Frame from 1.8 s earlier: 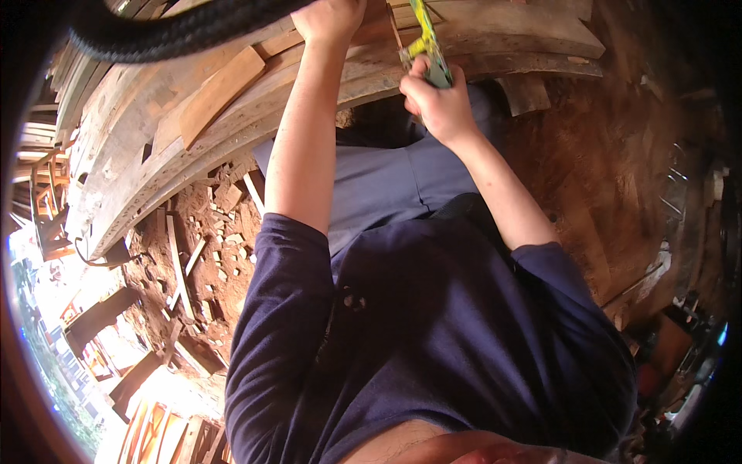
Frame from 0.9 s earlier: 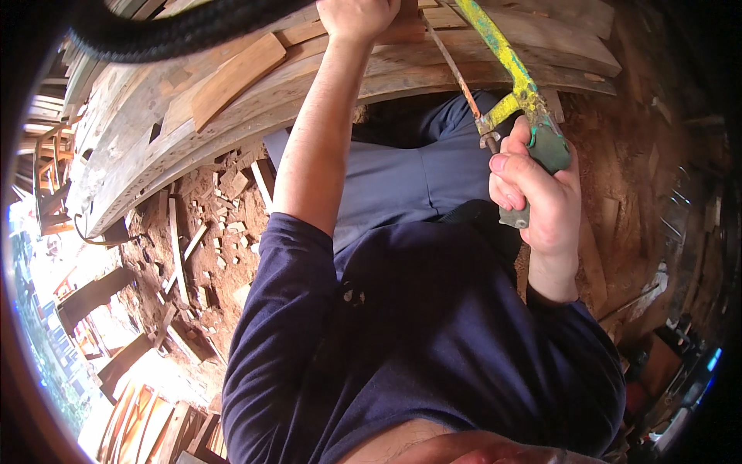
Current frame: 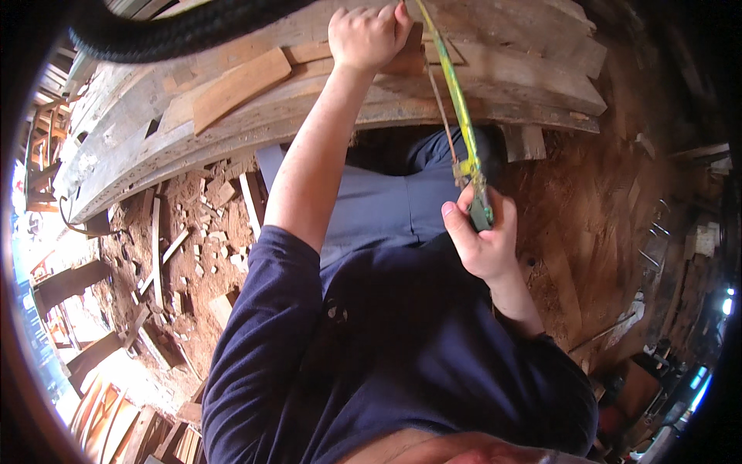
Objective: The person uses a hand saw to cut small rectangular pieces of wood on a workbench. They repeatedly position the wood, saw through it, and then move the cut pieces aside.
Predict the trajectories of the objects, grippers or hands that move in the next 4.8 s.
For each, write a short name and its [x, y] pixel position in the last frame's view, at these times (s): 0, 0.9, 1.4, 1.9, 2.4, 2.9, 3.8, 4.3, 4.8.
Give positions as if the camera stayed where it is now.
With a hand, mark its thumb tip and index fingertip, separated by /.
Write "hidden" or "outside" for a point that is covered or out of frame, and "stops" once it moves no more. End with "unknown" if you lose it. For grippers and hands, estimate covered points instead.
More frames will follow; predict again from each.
yellow-green hacksaw: [458, 104] [457, 64] [460, 63] [467, 56] [441, 60] [479, 83] [472, 19] [477, 32] [485, 52]
small square notched wood piece: [402, 51] [401, 44] [401, 46] [398, 43] [400, 42] [399, 45] [388, 100] [384, 92] [404, 94]
left hand: [402, 8]/[386, 26] [398, 0]/[385, 25] outside/[387, 25] outside/[383, 26] outside/[382, 25] outside/[382, 24] [368, 120]/[393, 78] [390, 126]/[400, 62] [438, 123]/[367, 52]
right hand: [448, 202]/[464, 212] [452, 169]/[467, 184] [448, 171]/[465, 181] [456, 156]/[477, 167] [437, 156]/[447, 169] [460, 203]/[467, 214] [462, 43]/[495, 47] [483, 31]/[498, 52] [485, 29]/[501, 54]

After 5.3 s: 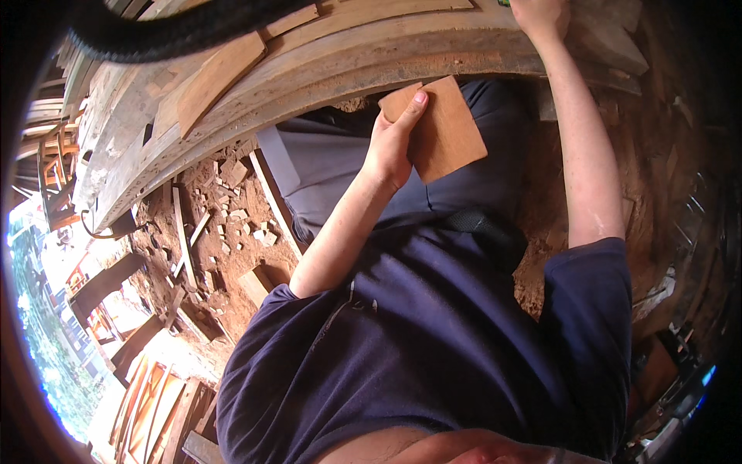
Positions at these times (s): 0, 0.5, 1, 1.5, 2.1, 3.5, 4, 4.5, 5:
yellow-green hacksaw: [503, 2] outside outside outside outside outside outside outside outside
small square notched wood piece: [438, 130] [450, 158] [436, 111] outside [389, 2] [380, 5] stops
left hand: [423, 96]/[424, 92] [434, 141]/[435, 123] [425, 112]/[427, 90] [398, 23]/[405, 2] [420, 13]/outside outside unknown

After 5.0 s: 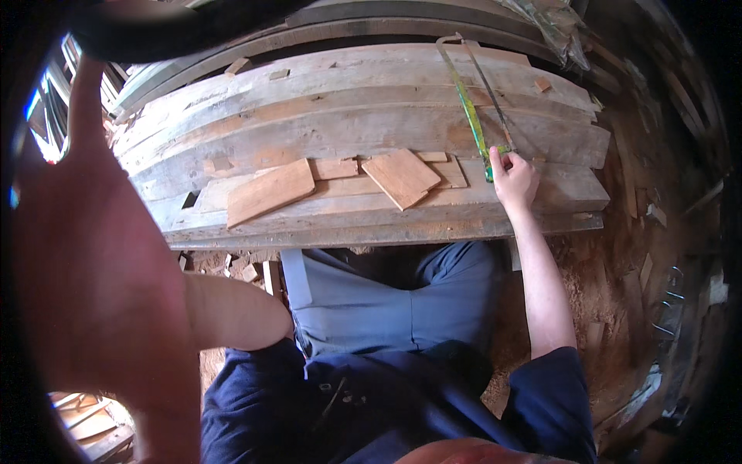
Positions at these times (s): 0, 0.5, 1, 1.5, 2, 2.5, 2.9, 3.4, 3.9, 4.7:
yellow-green hacksaw: [468, 107] [470, 109] [470, 109] [471, 112] [472, 116] [474, 121] [477, 127] stops
small square notched wood piece: [401, 177] [401, 177] [401, 177] [401, 177] [401, 177] [401, 177] [410, 182] [403, 185] [403, 215] [410, 164]
left hand: [97, 374]/[57, 280] [69, 365]/[42, 283] [88, 340]/[77, 247] outside/[455, 417] outside/[479, 414] [434, 231]/[414, 208] [413, 215]/[416, 178] [394, 145]/[393, 141] [414, 175]/[405, 167] [392, 177]/[380, 160]

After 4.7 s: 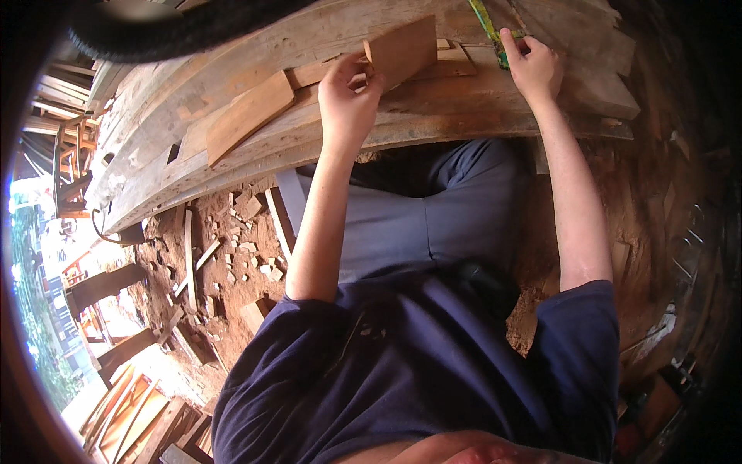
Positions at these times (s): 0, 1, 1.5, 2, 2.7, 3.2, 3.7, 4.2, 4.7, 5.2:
yellow-green hacksaw: [485, 19] [485, 21] [486, 21] [485, 22] [486, 22] [480, 13] [476, 4] outside [474, 24] [450, 20]
small square notched wood piece: [402, 52] [439, 63] [406, 46] [395, 43] [395, 41] [420, 72] [391, 69] stops
left hand: [383, 69]/[366, 53] [408, 85]/[397, 76] [385, 69]/[372, 63] [370, 62]/[358, 56] [381, 40]/[371, 33] [452, 26]/[422, 34] [439, 20]/[408, 39] [448, 25]/[420, 37] [442, 21]/[419, 36] [440, 25]/[421, 39]
right hand: [501, 34]/[516, 53] [502, 34]/[517, 54] [501, 34]/[516, 54] [501, 34]/[516, 52] [501, 33]/[517, 54] [491, 36]/[510, 50] [487, 42]/[510, 49] [516, 77]/[534, 75] [478, 98]/[500, 118] [460, 94]/[476, 106]

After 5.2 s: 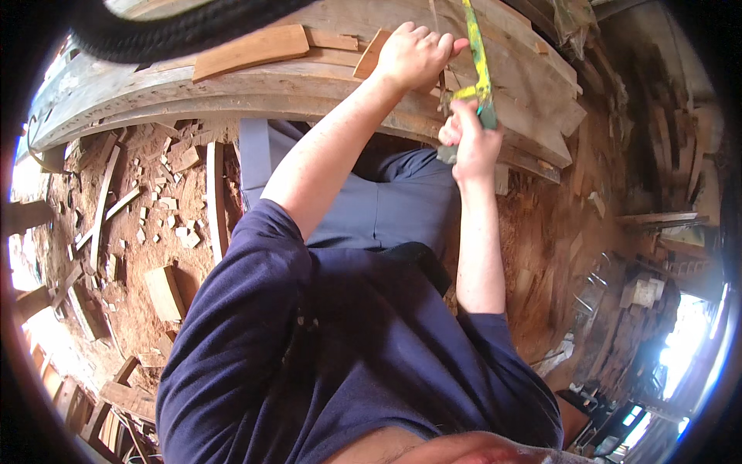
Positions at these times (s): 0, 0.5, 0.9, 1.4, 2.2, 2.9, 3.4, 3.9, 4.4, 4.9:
yellow-green hacksaw: [478, 49] [474, 60] [465, 75] [466, 74] [466, 98] [469, 95] [468, 102] [471, 67] [469, 64] [471, 97]
small square notched wood piece: [398, 63] [398, 59] [412, 64] stops
left hand: [456, 48]/[436, 52] [457, 40]/[435, 45] [430, 25]/[410, 40] [429, 25]/[412, 41] [429, 19]/[408, 39] [429, 23]/[412, 42] [428, 16]/[407, 32] [433, 23]/[414, 40] [435, 30]/[415, 46] [432, 22]/[412, 41]
right hand: [457, 101]/[466, 114] [441, 102]/[447, 111] [422, 116]/[433, 127] [422, 126]/[423, 139] [427, 170]/[432, 185] [436, 162]/[439, 177] [430, 182]/[436, 198] [430, 127]/[437, 138] [436, 118]/[443, 133] [440, 171]/[447, 185]

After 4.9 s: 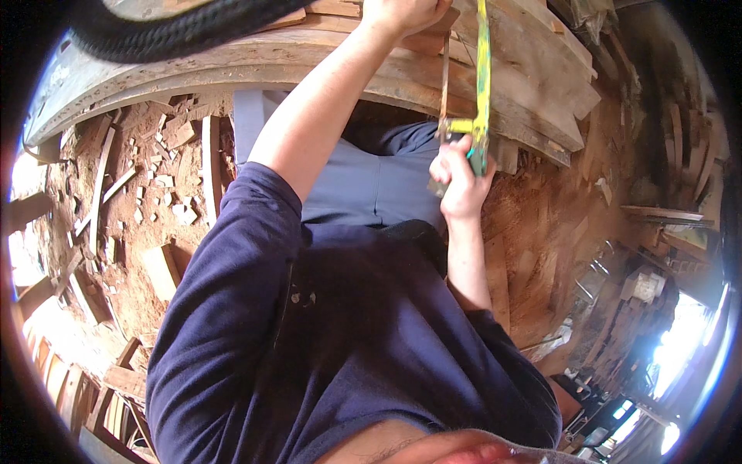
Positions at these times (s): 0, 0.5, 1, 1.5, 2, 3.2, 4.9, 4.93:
yellow-green hacksaw: [483, 70] [478, 65] [479, 36] [479, 27] [476, 66] [477, 94] [489, 51] [488, 41]
left hand: outside/[420, 9] outside/[419, 3] outside/[420, 7] outside/[422, 13] outside outside/[415, 3] outside/[428, 12] outside/[427, 13]
right hand: [447, 147]/[454, 162] [435, 145]/[444, 158] [435, 96]/[442, 105] [447, 76]/[456, 85] [441, 144]/[448, 161] [438, 184]/[443, 202] [452, 95]/[456, 106] [450, 87]/[456, 97]

